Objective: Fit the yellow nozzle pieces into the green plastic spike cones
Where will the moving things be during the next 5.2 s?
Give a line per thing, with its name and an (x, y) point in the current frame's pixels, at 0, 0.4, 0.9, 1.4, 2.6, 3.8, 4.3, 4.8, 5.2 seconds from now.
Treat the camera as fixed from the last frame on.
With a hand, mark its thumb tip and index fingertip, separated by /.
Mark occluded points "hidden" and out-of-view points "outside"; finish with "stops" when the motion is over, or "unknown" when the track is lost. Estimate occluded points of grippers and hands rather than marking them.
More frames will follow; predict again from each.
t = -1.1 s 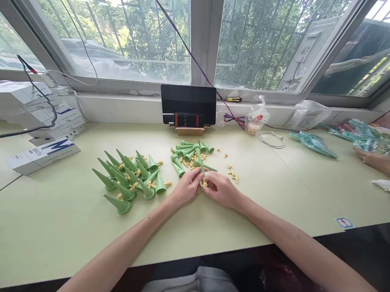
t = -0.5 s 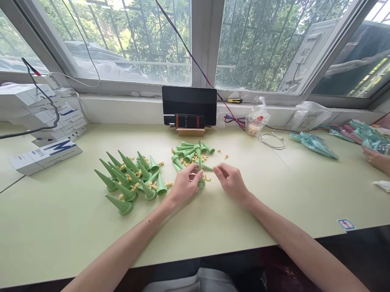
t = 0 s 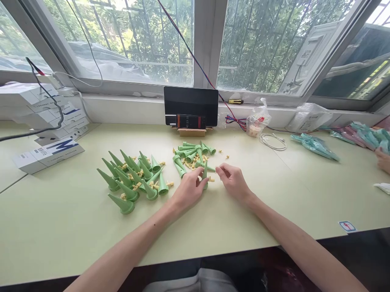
green cone with yellow nozzle: (205, 176) (195, 165) hidden hidden (167, 172) stops
left hand: (208, 178)/(203, 181) (199, 168)/(196, 169) (171, 163)/(166, 150) (169, 168)/(170, 169) (208, 185)/(203, 193) (201, 166)/(205, 174) (208, 172)/(211, 179) (201, 169)/(207, 172) (202, 169)/(207, 173)
right hand: (217, 168)/(220, 177) (217, 168)/(220, 177) (217, 169)/(219, 177) (216, 169)/(219, 178) (213, 169)/(212, 170) (221, 163)/(220, 167) (223, 160)/(222, 163) (236, 154)/(236, 157) (231, 163)/(231, 165)

